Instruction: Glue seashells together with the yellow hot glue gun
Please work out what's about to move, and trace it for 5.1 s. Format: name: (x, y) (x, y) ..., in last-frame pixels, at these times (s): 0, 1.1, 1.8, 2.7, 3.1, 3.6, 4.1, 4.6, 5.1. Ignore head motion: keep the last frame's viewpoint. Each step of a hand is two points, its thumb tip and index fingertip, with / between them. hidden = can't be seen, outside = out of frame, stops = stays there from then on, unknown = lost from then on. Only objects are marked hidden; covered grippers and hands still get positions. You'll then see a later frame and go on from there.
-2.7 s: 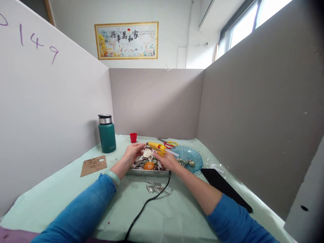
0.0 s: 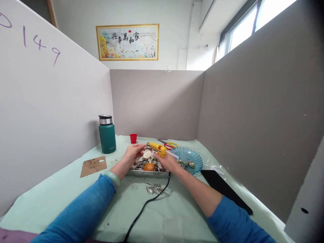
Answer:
yellow hot glue gun: hidden (158, 148) (159, 148) (158, 148) (158, 148) (159, 148) (159, 148) (160, 148) (165, 146)
small glued seashell cluster: (145, 146) (145, 146) (145, 146) (145, 146) (145, 146) (145, 146) (145, 146) (145, 146) (154, 153)
left hand: (146, 145)/(145, 146) (146, 145)/(145, 146) (147, 145)/(145, 146) (146, 145)/(145, 146) (146, 145)/(145, 147) (146, 145)/(145, 146) (146, 145)/(145, 146) (145, 145)/(145, 146) (153, 152)/(152, 154)

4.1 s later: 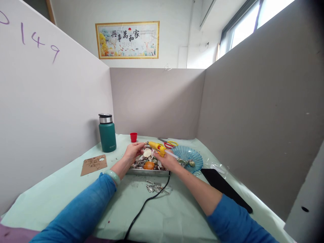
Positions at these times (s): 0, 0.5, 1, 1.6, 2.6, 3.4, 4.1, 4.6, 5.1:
yellow hot glue gun: (159, 147) (160, 147) (165, 145) (163, 146) (171, 143) stops
small glued seashell cluster: (145, 145) (145, 145) (154, 152) (155, 155) (161, 149) stops
left hand: (146, 144)/(145, 145) (146, 144)/(145, 145) (153, 151)/(152, 153) (155, 155)/(155, 156) (136, 162)/(139, 162) (138, 162)/(140, 162) (130, 155)/(132, 156) (134, 155)/(137, 155) (136, 150)/(138, 150)
right hand: (154, 153)/(155, 153) (156, 152)/(157, 155) (158, 150)/(157, 152) (157, 155)/(158, 153) (163, 147)/(165, 146) stops

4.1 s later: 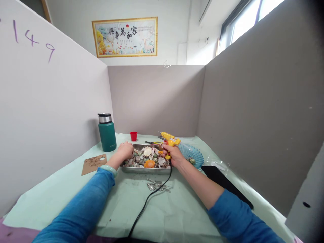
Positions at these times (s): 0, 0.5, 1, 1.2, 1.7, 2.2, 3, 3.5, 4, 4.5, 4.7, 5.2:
yellow hot glue gun: (171, 140) (170, 140) (171, 140) (170, 140) (170, 140) (170, 140) (169, 140) (170, 140) (168, 141) (165, 143) stops
small glued seashell cluster: (160, 147) (160, 147) (160, 147) (160, 147) (159, 147) (159, 148) (159, 147) (159, 147) (158, 149) (156, 153) stops
small seashell: hidden hidden (137, 147) (139, 143) (154, 146) (158, 148) (158, 147) (158, 147) (154, 145) (156, 150) stops
left hand: (131, 154)/(132, 155) (134, 154)/(137, 154) (136, 149)/(138, 149) (139, 145)/(140, 145) (154, 150)/(155, 145) (159, 149)/(156, 149) (160, 147)/(155, 149) (161, 146)/(157, 148) (157, 145)/(156, 147) (156, 152)/(157, 152) (157, 154)/(156, 153) (158, 154)/(157, 153)
right hand: (162, 145)/(165, 144) (162, 145)/(165, 144) (162, 145)/(165, 145) (162, 146)/(164, 145) (162, 145)/(164, 145) (162, 145)/(164, 145) (160, 146)/(162, 146) (161, 146)/(163, 146) (160, 147)/(161, 147) (158, 152)/(159, 151) stops

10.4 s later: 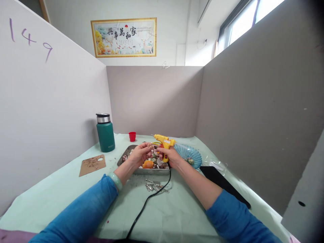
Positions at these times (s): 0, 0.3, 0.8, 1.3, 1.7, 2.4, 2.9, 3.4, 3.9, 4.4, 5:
yellow hot glue gun: (166, 141) (165, 141) (165, 141) (165, 141) (167, 141) (167, 140) (166, 141) (165, 142) (165, 141) (178, 137) (179, 145)
left hand: (153, 148)/(152, 147) (153, 151)/(153, 149) (155, 155)/(155, 152) (156, 155)/(155, 154) (155, 148)/(157, 149) (155, 150)/(154, 149) (156, 149)/(154, 149) (157, 149)/(154, 150) (155, 146)/(154, 149) (153, 146)/(152, 149) (153, 147)/(152, 150)
right hand: (157, 149)/(159, 147) (158, 148)/(160, 147) (157, 149)/(158, 148) (157, 151)/(158, 149) (159, 149)/(160, 146) (158, 147)/(159, 146) (157, 148)/(159, 147) (156, 150)/(158, 148) (157, 148)/(159, 147) (170, 144)/(173, 142) (176, 153)/(177, 152)

